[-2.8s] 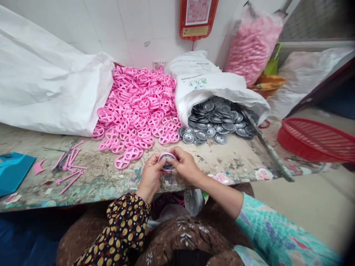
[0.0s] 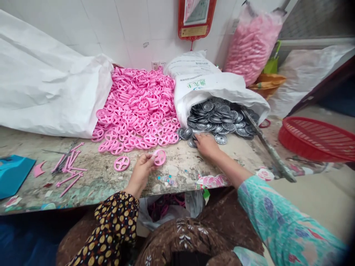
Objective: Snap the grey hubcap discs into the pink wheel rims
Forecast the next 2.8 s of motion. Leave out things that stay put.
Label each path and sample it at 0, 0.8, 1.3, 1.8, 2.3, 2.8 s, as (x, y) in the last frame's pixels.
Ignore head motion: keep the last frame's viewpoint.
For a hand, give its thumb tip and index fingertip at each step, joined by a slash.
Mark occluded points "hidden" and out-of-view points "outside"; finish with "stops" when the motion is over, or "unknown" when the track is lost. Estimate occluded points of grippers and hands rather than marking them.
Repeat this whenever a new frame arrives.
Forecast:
pink wheel rim: (159, 157) (165, 163) (163, 200) hidden hidden hidden
grey hubcap disc: (197, 137) (167, 161) (165, 202) hidden hidden hidden
pink wheel rim: (121, 163) (121, 163) (121, 163) (139, 158) (165, 162) (165, 164)
grey hubcap disc: (192, 142) (192, 142) (192, 142) (189, 145) (166, 159) (164, 175)
left hand: (155, 157)/(154, 157) (166, 158)/(164, 156) (140, 167)/(137, 159) (137, 158)/(138, 155) (164, 158)/(163, 158) (167, 165)/(163, 166)
right hand: (196, 141)/(195, 138) (169, 157)/(167, 150) (167, 196)/(163, 193) (193, 147)/(194, 142) (170, 156)/(168, 151) (168, 165)/(167, 164)

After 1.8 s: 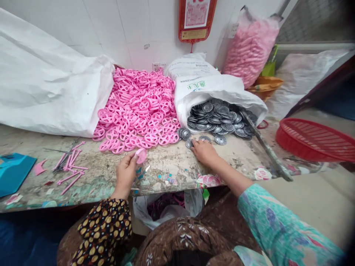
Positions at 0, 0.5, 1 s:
pink wheel rim: (141, 156) (167, 160) (167, 162)
grey hubcap disc: (190, 144) (169, 156) (168, 169)
left hand: (139, 156)/(140, 153) (165, 157)/(165, 157) (168, 163)/(164, 164)
right hand: (194, 147)/(195, 142) (171, 154)/(169, 150) (170, 163)/(168, 162)

